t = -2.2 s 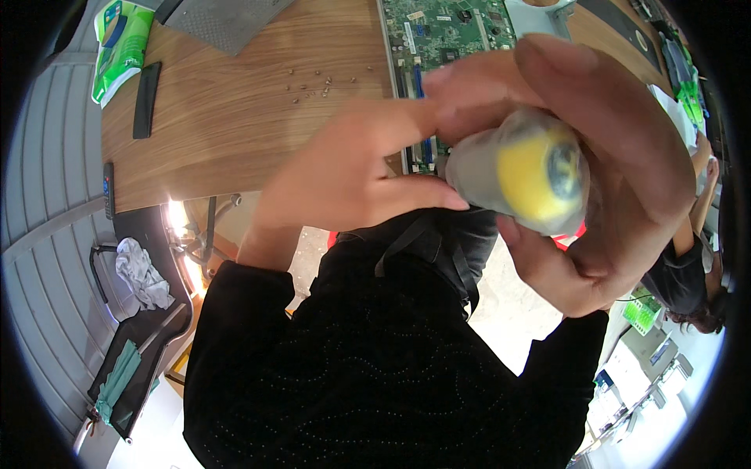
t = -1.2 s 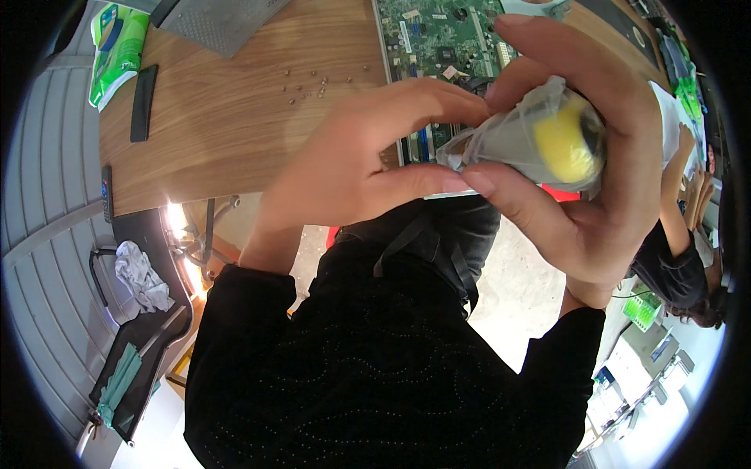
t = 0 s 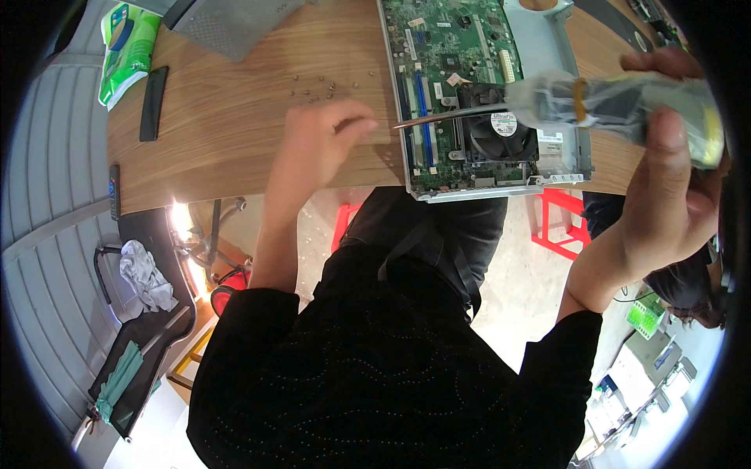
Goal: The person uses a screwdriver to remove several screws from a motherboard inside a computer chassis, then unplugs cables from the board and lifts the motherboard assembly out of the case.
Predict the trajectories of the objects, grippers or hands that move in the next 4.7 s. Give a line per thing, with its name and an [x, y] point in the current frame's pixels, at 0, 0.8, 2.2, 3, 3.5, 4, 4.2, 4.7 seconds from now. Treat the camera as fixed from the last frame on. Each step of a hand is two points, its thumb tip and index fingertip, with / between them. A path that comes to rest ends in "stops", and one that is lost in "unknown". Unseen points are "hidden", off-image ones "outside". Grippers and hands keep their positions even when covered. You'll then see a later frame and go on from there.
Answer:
plastic-wrapped yellow and black screwdriver: [575, 103] [644, 218] [627, 213] [623, 206] [646, 197] [605, 173] [605, 185] [605, 158]
left hand: [368, 132]/[368, 120] [462, 118]/[466, 101] [495, 142]/[518, 129] [495, 142]/[517, 130] [553, 160]/[566, 140] [567, 157]/[577, 147] [565, 170]/[578, 148] [578, 174]/[578, 129]
right hand: [660, 117]/[680, 59] [693, 282]/[700, 231] [695, 287]/[700, 220] [694, 278]/[695, 209] [682, 241]/[656, 160] [687, 142]/[658, 139] [672, 169]/[630, 183] [644, 181]/[664, 190]

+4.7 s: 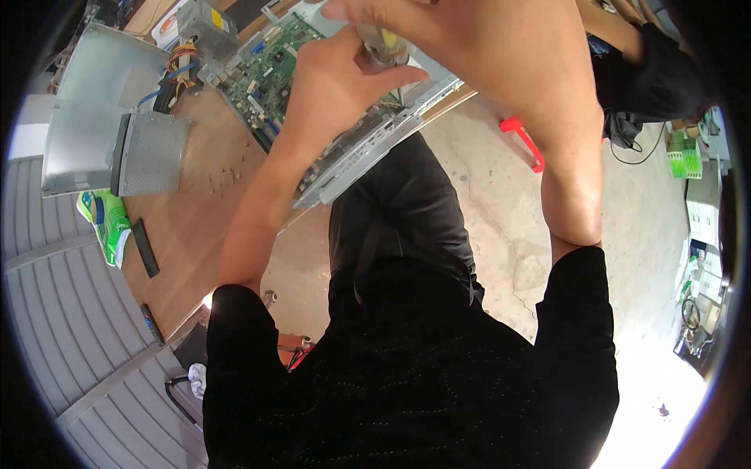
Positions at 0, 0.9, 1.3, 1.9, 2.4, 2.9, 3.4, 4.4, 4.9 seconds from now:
plastic-wrapped yellow and black screwdriver: [387, 47] [380, 23] [383, 49] [390, 34] [403, 36] [411, 19] [426, 33] [426, 30] [444, 32]
left hand: [413, 81]/[384, 49] [413, 69]/[399, 42] [406, 82]/[399, 43] [423, 91]/[410, 41] [420, 73]/[399, 12] [425, 84]/[420, 30] [439, 78]/[439, 38] [440, 74]/[438, 53] [441, 69]/[445, 30]
right hand: [382, 23]/outside [392, 53]/[376, 2] [380, 60]/[366, 14] [396, 72]/[369, 24] [402, 51]/[361, 2] outside [414, 38]/outside [415, 50]/outside [412, 17]/outside

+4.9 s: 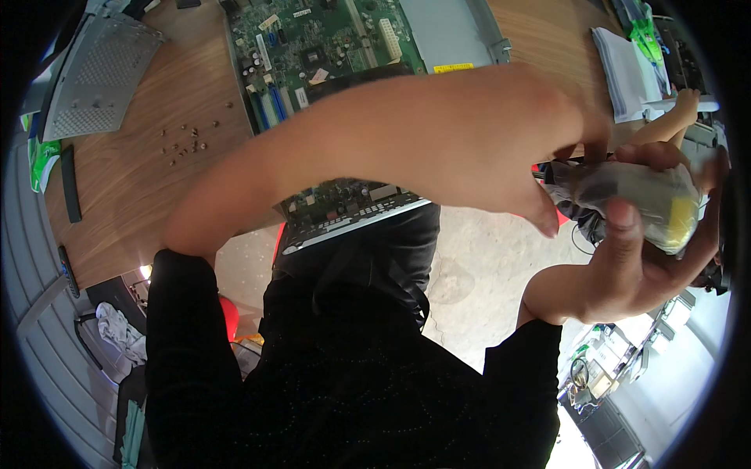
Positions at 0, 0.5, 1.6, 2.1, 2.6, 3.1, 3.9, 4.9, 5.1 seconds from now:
plastic-wrapped yellow and black screwdriver: [598, 193] [650, 216] [380, 239] [380, 230] [378, 229] [379, 227] [678, 254] outside outside
left hand: [552, 200]/[582, 159] [452, 134]/[492, 97] [214, 134]/[214, 119] [311, 171]/[312, 88] [347, 163]/[367, 74] [348, 171]/[369, 83] [360, 64]/[403, 26] [339, 52]/[355, 28] [324, 75]/[341, 58]

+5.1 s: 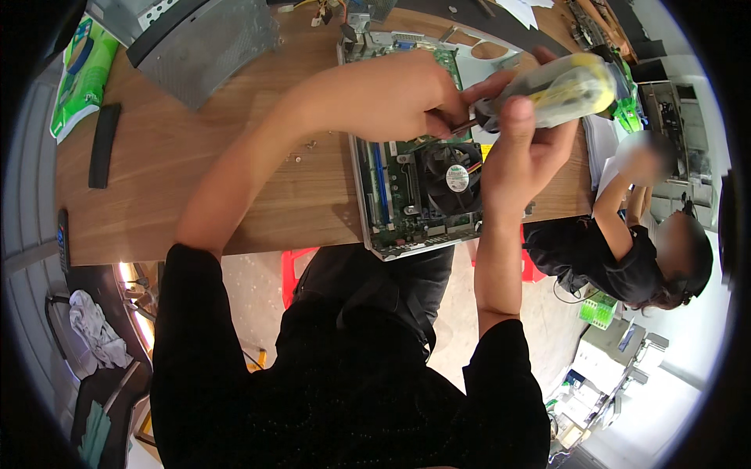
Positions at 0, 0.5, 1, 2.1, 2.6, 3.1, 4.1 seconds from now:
plastic-wrapped yellow and black screwdriver: [526, 106] [524, 118] [523, 120] [510, 123] [509, 94] [514, 122] [514, 130]
left hand: [443, 139]/[452, 130] [441, 148]/[448, 139] [446, 158]/[447, 144] [439, 163]/[439, 149] [444, 150]/[448, 138] [449, 161]/[452, 140] [441, 163]/[443, 135]
right hand: [513, 96]/[535, 51] [499, 109]/[532, 65] [465, 119]/[514, 85] [617, 144]/[567, 57] [623, 64]/[575, 19] [552, 133]/[577, 48] [513, 117]/[596, 47]

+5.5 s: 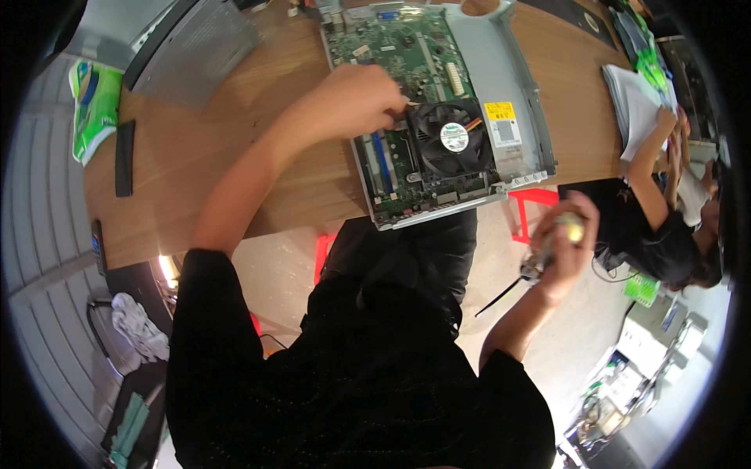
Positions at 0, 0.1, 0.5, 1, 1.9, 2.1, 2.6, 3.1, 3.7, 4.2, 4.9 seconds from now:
plastic-wrapped yellow and black screwdriver: [542, 256] [508, 253] [445, 233] [440, 232] [620, 292] [597, 221] [499, 202] [471, 217] [478, 170] [473, 165] [474, 152]
left hand: [385, 122]/[389, 115] [386, 128]/[389, 119] [387, 130]/[383, 121] [379, 126]/[380, 118] [394, 126]/[391, 114] [396, 124]/[397, 114] [403, 124]/[405, 115] [401, 123]/[402, 114] [407, 128]/[398, 118] [403, 129]/[401, 117] [407, 130]/[403, 115]
right hand: [553, 225]/[568, 193] [499, 229]/[506, 207] [431, 234]/[436, 218] [429, 231]/[434, 216] [687, 327]/[684, 302] [714, 306]/[700, 256] [650, 251]/[621, 191] [577, 280]/[606, 229] [533, 202]/[544, 83] [536, 159]/[502, 88] [538, 155]/[499, 83]

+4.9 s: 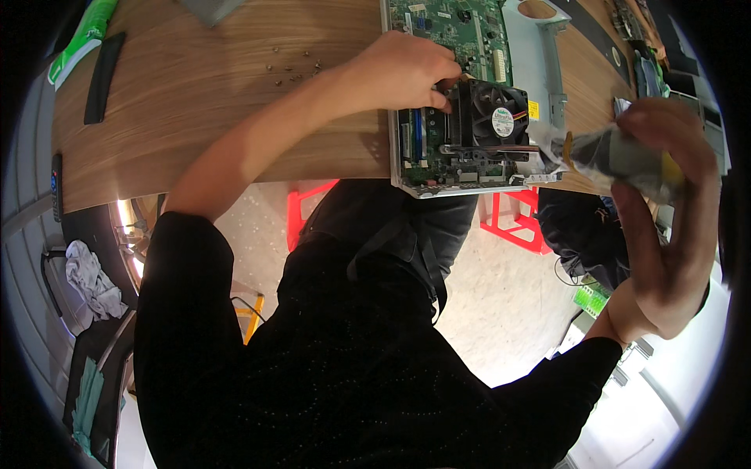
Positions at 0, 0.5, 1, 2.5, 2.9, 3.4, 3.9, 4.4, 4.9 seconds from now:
plastic-wrapped yellow and black screwdriver: [581, 154] [575, 173] [577, 169] [579, 180] [580, 174] [584, 175] [583, 163] [593, 176] [590, 181]
left hand: [440, 99]/[439, 83] [435, 96]/[437, 87] [436, 96]/[442, 84] [442, 153]/[447, 141] [442, 152]/[446, 141] [440, 151]/[444, 141] [440, 155]/[445, 140] [436, 148]/[438, 138] [434, 151]/[438, 137]
right hand: [628, 177]/[630, 115] [629, 203]/[635, 137] [618, 193]/[625, 122] [651, 181]/[649, 133] [626, 187]/[654, 144] [627, 192]/[662, 130] [646, 170]/[645, 102] [609, 218]/[646, 132] [610, 202]/[626, 160]

